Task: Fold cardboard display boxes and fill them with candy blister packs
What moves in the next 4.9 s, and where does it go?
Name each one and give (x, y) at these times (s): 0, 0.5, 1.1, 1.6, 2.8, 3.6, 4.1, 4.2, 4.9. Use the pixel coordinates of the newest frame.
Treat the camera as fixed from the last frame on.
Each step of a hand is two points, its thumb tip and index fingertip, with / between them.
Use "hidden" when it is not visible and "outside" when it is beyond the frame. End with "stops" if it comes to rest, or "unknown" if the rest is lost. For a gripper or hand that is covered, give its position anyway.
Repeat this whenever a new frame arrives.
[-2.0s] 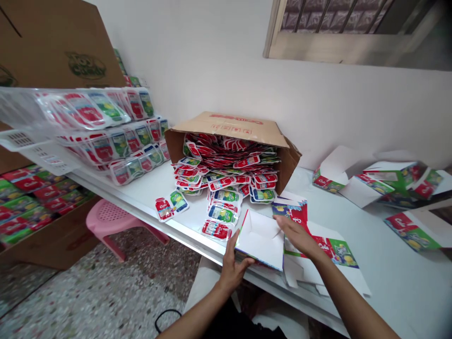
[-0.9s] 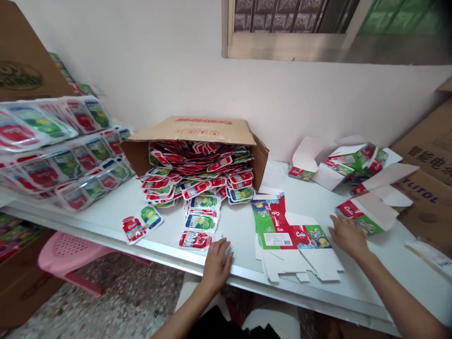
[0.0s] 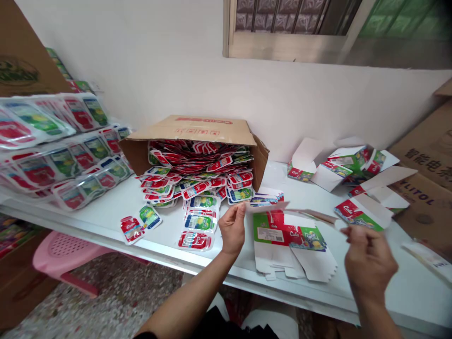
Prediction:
red and green cardboard display box: (293, 211) (268, 216) (243, 224) (237, 230) (251, 252) (248, 224) (248, 223) (247, 224) (254, 208)
left hand: (243, 205)/(247, 202) (250, 244)/(260, 245) (248, 215)/(236, 200) (243, 227)/(249, 234) (220, 332)/(238, 253) (235, 230)/(220, 229) (234, 236)/(235, 228) (227, 222)/(230, 220) (223, 202)/(231, 189)
right hand: (355, 229)/(350, 224) (263, 230)/(267, 205) (256, 257)/(245, 239) (253, 253)/(251, 222) (266, 211)/(253, 189) (265, 244)/(264, 227) (257, 235)/(260, 237) (259, 237)/(261, 237) (290, 198)/(289, 196)

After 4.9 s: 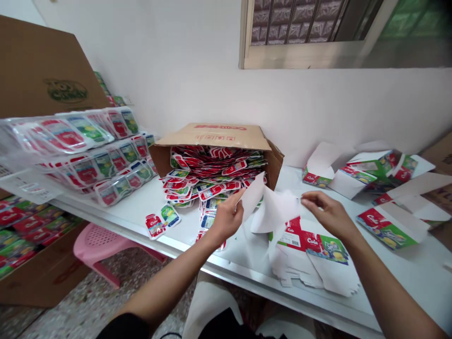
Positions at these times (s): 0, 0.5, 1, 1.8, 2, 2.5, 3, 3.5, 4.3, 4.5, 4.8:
red and green cardboard display box: (272, 209) (271, 199) (270, 220) (276, 222) (275, 221) (264, 222) (250, 236) (257, 229) (259, 229) (260, 230) (256, 226)
left hand: (242, 202)/(249, 191) (247, 214)/(241, 198) (255, 228)/(234, 206) (244, 242)/(278, 251) (250, 240)/(275, 239) (248, 242)/(241, 236) (250, 251)/(234, 238) (263, 260)/(267, 242) (263, 260)/(270, 246) (263, 260)/(270, 246) (261, 259)/(265, 244)
right hand: (308, 202)/(308, 200) (270, 241)/(269, 220) (264, 242)/(259, 225) (283, 236)/(278, 236) (281, 237)/(276, 235) (284, 232)/(279, 227) (275, 239)/(282, 256) (271, 241)/(274, 243) (269, 219)/(273, 214) (270, 220)/(274, 212) (269, 224)/(273, 213)

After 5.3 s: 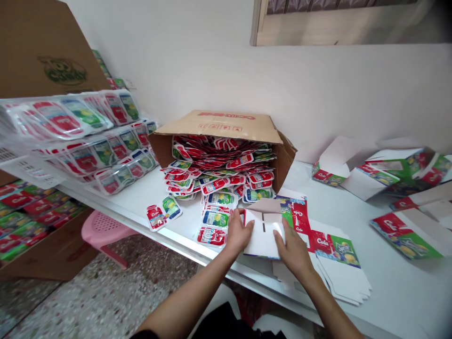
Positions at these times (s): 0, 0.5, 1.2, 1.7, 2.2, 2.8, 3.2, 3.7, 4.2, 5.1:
red and green cardboard display box: (264, 233) (272, 234) (260, 240) (256, 241) (257, 242) (259, 244) (249, 241) (260, 242) (259, 244) outside
left hand: (251, 221)/(245, 212) (251, 225)/(247, 208) (258, 252)/(239, 224) (259, 258)/(240, 224) (259, 260)/(237, 229) (257, 260)/(242, 237) (229, 265)/(237, 249) (248, 260)/(239, 236) (242, 257)/(238, 237) (259, 252)/(260, 242)
right hand: (278, 232)/(283, 219) (285, 229)/(283, 222) (261, 225)/(261, 214) (259, 236)/(261, 213) (259, 233)/(262, 212) (263, 228)/(261, 216) (277, 295)/(265, 284) (285, 245)/(274, 242) (263, 236)/(258, 239) (384, 207)/(379, 211)

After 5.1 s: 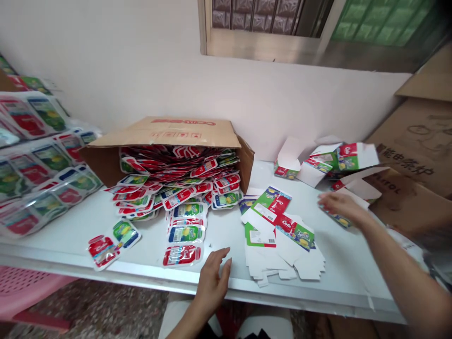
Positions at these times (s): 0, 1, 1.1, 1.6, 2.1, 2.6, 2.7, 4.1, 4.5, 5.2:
red and green cardboard display box: (281, 224) (290, 206) (289, 203) (262, 251) (250, 259) (265, 280) (262, 283) (228, 232) (224, 249) (233, 242)
left hand: (229, 262)/(230, 250) (237, 233)/(235, 229) (239, 233)/(236, 227) (234, 234)/(242, 243) (228, 253)/(230, 243) (226, 302)/(243, 281) (229, 334)/outside (220, 263)/(215, 249) (218, 265)/(222, 244) (232, 274)/(233, 253)
right hand: (322, 194)/(321, 197) (316, 216)/(312, 216) (317, 217)/(313, 218) (257, 263)/(258, 227) (261, 239)/(252, 230) (260, 250)/(256, 256) (256, 254)/(254, 263) (265, 255)/(258, 251) (251, 243)/(254, 233) (256, 215)/(255, 210)

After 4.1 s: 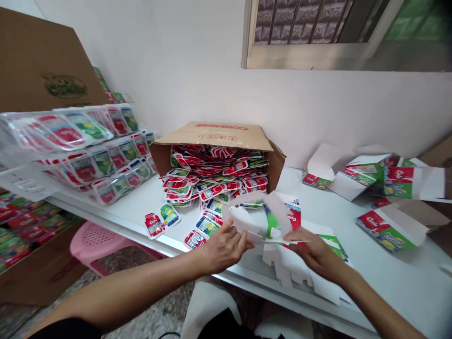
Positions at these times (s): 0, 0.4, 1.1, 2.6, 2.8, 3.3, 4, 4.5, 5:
red and green cardboard display box: (260, 222) (253, 238) (260, 234) (263, 242) (266, 241) (260, 246) (260, 247) (262, 251) (267, 248)
left hand: (252, 246)/(248, 234) (248, 250)/(253, 232) (258, 263)/(260, 244) (251, 235)/(245, 217) (254, 236)/(248, 215) (257, 261)/(234, 233) (257, 261)/(234, 236) (256, 267)/(238, 238) (257, 266)/(242, 232)
right hand: (294, 249)/(287, 245) (278, 238)/(281, 231) (285, 214)/(282, 210) (277, 230)/(276, 231) (286, 201)/(275, 204) (260, 235)/(259, 220) (264, 241)/(254, 220) (264, 235)/(258, 222) (284, 219)/(274, 219)

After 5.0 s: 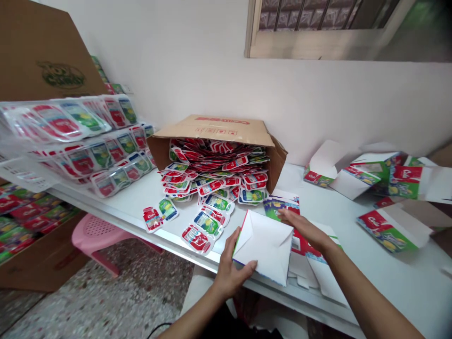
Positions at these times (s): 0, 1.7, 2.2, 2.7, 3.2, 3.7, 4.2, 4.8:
red and green cardboard display box: (264, 247) outside stops
red and green cardboard display box: (305, 243) (303, 242) (301, 240) (288, 235) (280, 220) (281, 226) (276, 202) (256, 230)
left hand: (253, 264)/(239, 230) (280, 282)/(280, 252) (276, 229)/(277, 220) (260, 224)/(260, 208) (271, 231)/(274, 201) (257, 251)/(270, 250) (238, 231)/(255, 222) (238, 243)/(235, 218)
right hand: (283, 217)/(272, 217) (308, 251)/(310, 240) (312, 252)/(299, 230) (285, 234)/(282, 236) (294, 226)/(296, 229) (315, 221)/(308, 209) (291, 227)/(278, 218) (271, 242)/(273, 254)

